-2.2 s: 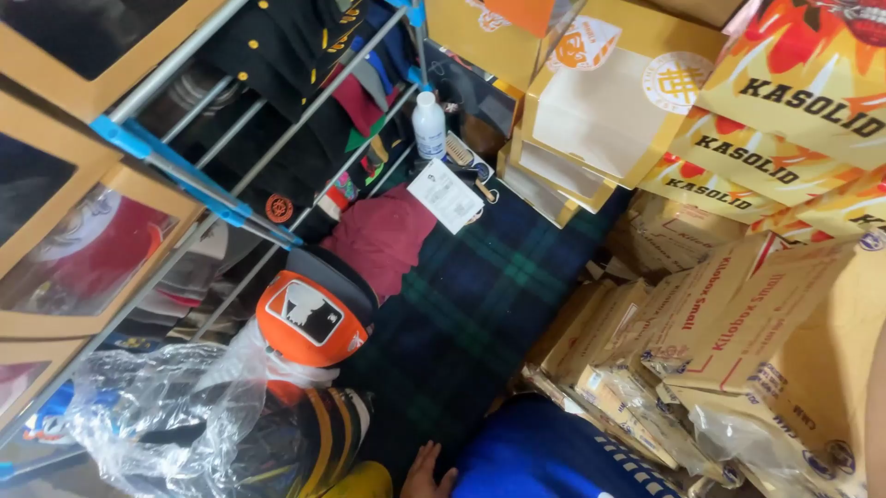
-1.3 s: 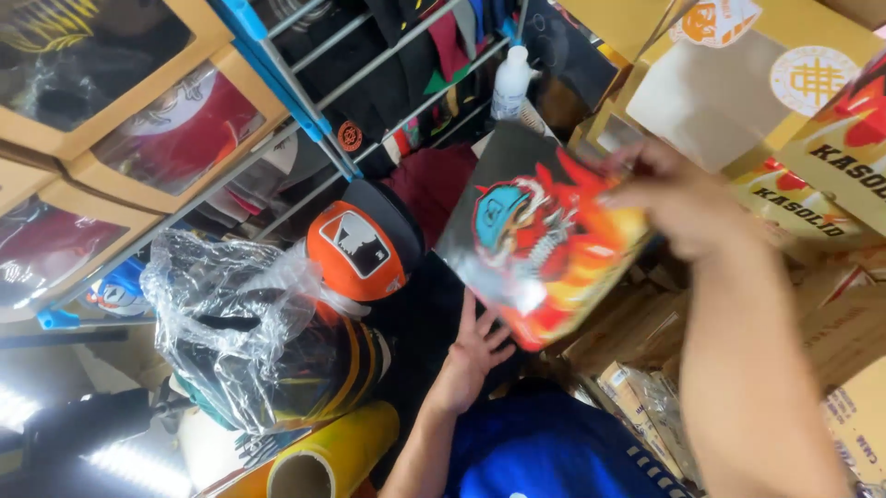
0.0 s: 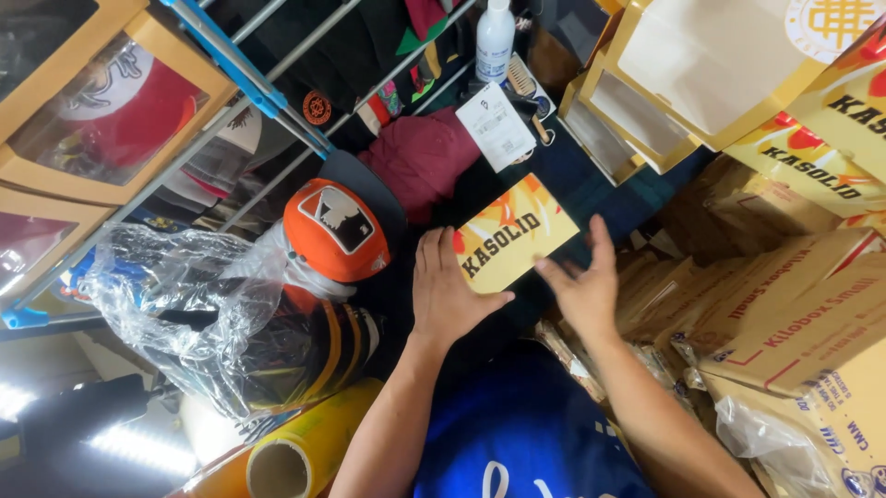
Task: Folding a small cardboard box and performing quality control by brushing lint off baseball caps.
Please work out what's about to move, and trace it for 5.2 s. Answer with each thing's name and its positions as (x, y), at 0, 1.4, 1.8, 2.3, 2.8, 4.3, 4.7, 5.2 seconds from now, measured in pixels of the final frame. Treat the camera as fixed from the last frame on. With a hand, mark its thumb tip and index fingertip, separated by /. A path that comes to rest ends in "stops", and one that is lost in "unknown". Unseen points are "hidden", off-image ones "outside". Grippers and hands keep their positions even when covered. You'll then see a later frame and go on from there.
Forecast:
KASOLID flame-print cardboard box: (512, 232) (512, 226) (523, 224) (514, 242) (527, 249) (531, 224) (530, 229) (539, 236)
left hand: (509, 302)/(451, 227) (506, 278)/(469, 221) (510, 274)/(476, 225) (420, 254)/(422, 246) (432, 285)/(425, 258) (462, 263)/(443, 255) (462, 273)/(420, 218) (474, 287)/(440, 226)
right hand: (537, 263)/(598, 218) (516, 261)/(577, 216) (509, 266)/(581, 219) (506, 269)/(575, 229) (546, 284)/(588, 260) (560, 248)/(585, 225) (561, 240)/(593, 218) (574, 244)/(586, 227)

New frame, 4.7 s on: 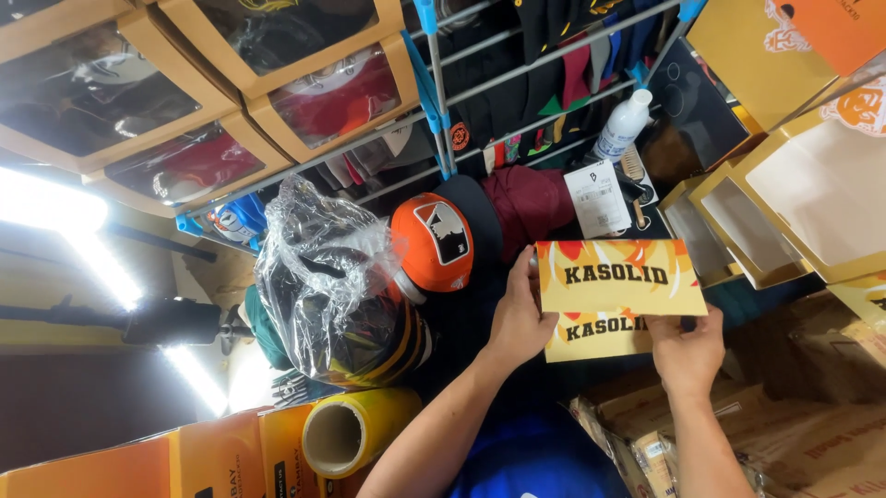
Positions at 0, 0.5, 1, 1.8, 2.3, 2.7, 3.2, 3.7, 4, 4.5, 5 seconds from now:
KASOLID flame-print cardboard box: (616, 295) (652, 304) (669, 280) (592, 275) (587, 268) (589, 270) (557, 276) (552, 352) (552, 378) stops
orange baseball cap with black brim: (440, 237) (440, 237) (440, 237) (440, 237) (440, 237) (440, 237) (440, 237) (445, 237) (428, 237) (539, 243) (564, 247)
black baseball cap with yellow W: hidden hidden hidden hidden hidden hidden hidden hidden hidden (490, 178) (536, 168)
left hand: (552, 311)/(531, 250) (560, 327)/(547, 261) (551, 311)/(532, 266) (538, 306)/(529, 276) (538, 304)/(528, 275) (537, 298)/(529, 271) (532, 308)/(519, 269) (463, 267)/(476, 270) (466, 271)/(463, 269) (518, 306)/(513, 280) (495, 259)/(510, 239)
right hand: (653, 312)/(689, 302) (662, 321)/(676, 309) (676, 318)/(682, 310) (668, 317)/(686, 307) (671, 314)/(686, 315) (674, 307)/(691, 310) (663, 300)/(698, 293) (619, 377)/(635, 340) (685, 367)/(694, 342) (581, 305)/(609, 264) (594, 321)/(598, 291)

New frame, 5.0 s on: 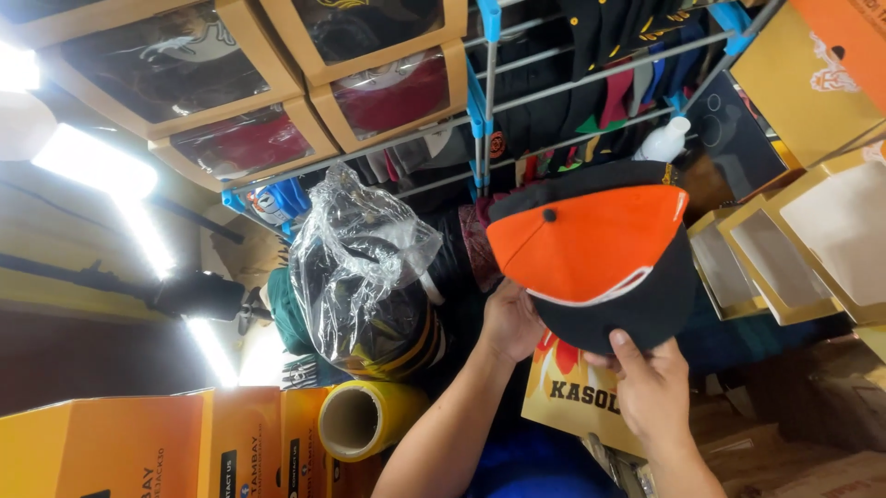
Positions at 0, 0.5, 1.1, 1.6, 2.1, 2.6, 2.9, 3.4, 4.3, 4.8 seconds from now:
orange baseball cap with black brim: (595, 259) (632, 275) (628, 277) (602, 277) (555, 289) (545, 279) (547, 280) (553, 269) (594, 266) (605, 266)
black baseball cap with yellow W: (574, 180) (505, 238) (454, 233) stops
left hand: (523, 265)/(540, 247) (477, 279)/(485, 266) (473, 278)/(476, 274) (514, 276)/(529, 276) (511, 306)/(494, 281) (514, 334)/(508, 303) (510, 317)/(514, 313) (531, 323)/(532, 300) (499, 281)/(451, 265) (503, 278)/(463, 263)
right hand: (618, 335)/(623, 306) (667, 339)/(675, 332) (670, 339)/(677, 347) (653, 322)/(653, 339) (632, 304)/(630, 290) (604, 310)/(602, 290) (594, 315)/(607, 283) (597, 316)/(603, 293) (647, 316)/(662, 295) (655, 318)/(668, 301)

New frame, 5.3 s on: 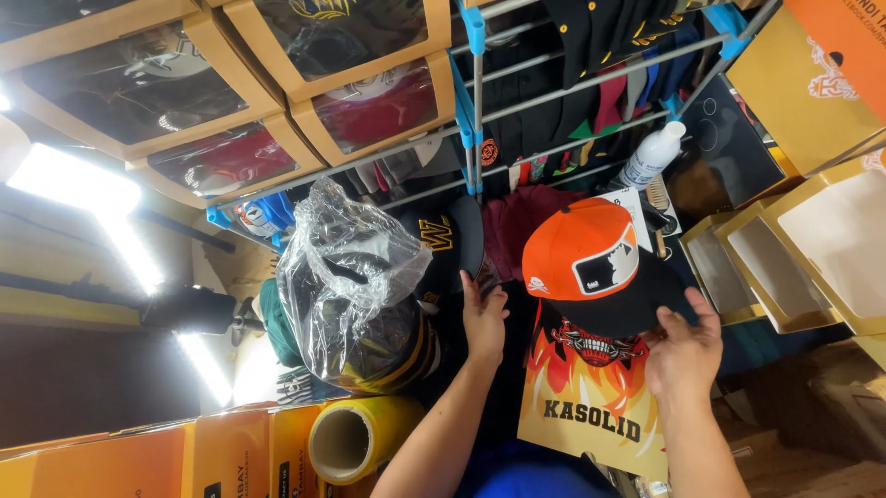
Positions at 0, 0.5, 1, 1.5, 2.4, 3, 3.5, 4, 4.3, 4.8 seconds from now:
KASOLID flame-print cardboard box: (592, 380) (592, 380) (592, 380) (607, 353) (595, 358) (586, 361) (589, 374) (590, 360) (597, 360) (603, 337)
orange baseball cap with black brim: (592, 266) (481, 237) (443, 251) stops
left hand: (499, 293)/(460, 274) (462, 296)/(464, 291) (497, 305)/(468, 304) (562, 357)/(540, 318) (533, 347)/(522, 347) (531, 356)/(523, 356) (540, 382)/(529, 371) (547, 373)/(527, 343) (525, 354)/(532, 348) (541, 353)/(533, 314)
right hand: (664, 313)/(688, 294) (546, 248)/(555, 217) (608, 327)/(620, 293) (666, 367)/(676, 363) (651, 392)/(656, 391) (640, 390)/(641, 396) (647, 401)/(648, 405) (637, 384)/(646, 376) (672, 401)/(647, 397) (672, 376)/(678, 364)

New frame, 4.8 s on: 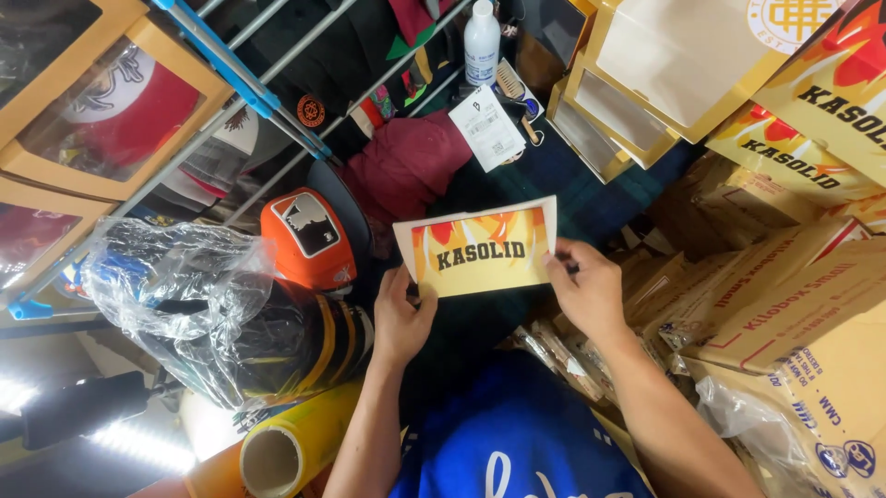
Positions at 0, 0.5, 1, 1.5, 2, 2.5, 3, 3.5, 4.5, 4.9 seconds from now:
KASOLID flame-print cardboard box: (479, 249) (474, 252) (472, 257) (476, 290) (476, 282) (467, 265) (447, 217) (471, 198) (516, 232) (546, 276)
left hand: (431, 290)/(412, 256) (404, 285)/(401, 275) (413, 288)/(408, 280) (397, 287)/(385, 255) (363, 259)/(398, 243) (361, 184)/(371, 177) (386, 173)/(312, 144) (384, 200)/(361, 170) (397, 251)/(381, 274) (471, 294)/(440, 256)
right hand: (550, 257)/(553, 243) (550, 251)/(553, 254) (544, 256)/(557, 263) (543, 284)/(560, 263) (545, 334)/(551, 311) (550, 305)/(565, 274) (511, 215)/(515, 164) (579, 161)/(587, 156) (576, 269)/(582, 263) (583, 305)/(596, 304)

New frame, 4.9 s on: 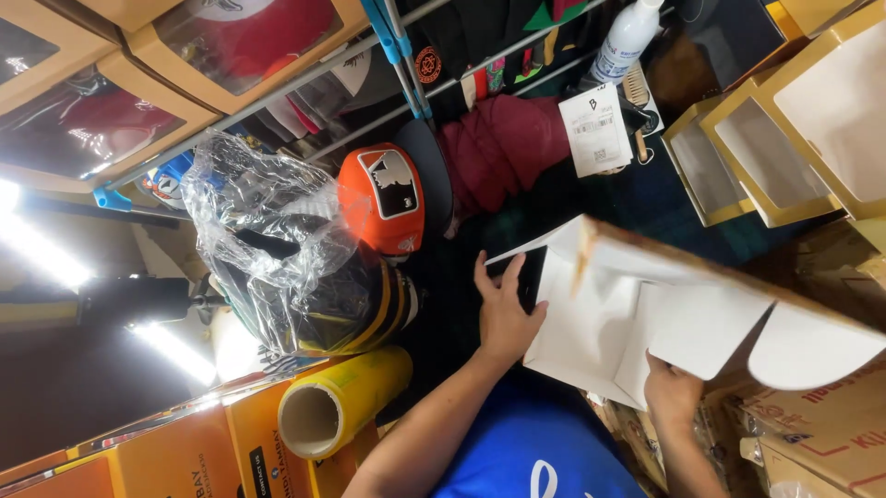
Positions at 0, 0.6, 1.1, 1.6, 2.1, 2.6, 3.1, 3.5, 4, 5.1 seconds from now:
KASOLID flame-print cardboard box: (630, 311) (601, 256) (600, 268) (602, 301) (555, 290) (550, 301) (578, 287) (562, 274) (550, 224) (558, 246)
left hand: (543, 305)/(522, 257) (523, 278)/(524, 212) (501, 282)/(472, 282) (532, 280)/(498, 233) (512, 287)/(492, 260) (494, 352)/(448, 290) (518, 303)/(507, 273) (516, 277)/(493, 261) (503, 251)/(461, 212) (529, 262)/(485, 216)
right hand: (650, 348)/(665, 351) (632, 300)/(647, 296) (640, 291)/(688, 280) (631, 313)/(637, 299) (635, 300)/(636, 283) (660, 343)/(664, 314) (621, 339)/(620, 311) (628, 303)/(675, 255) (600, 206)/(659, 148) (640, 255)/(650, 200)

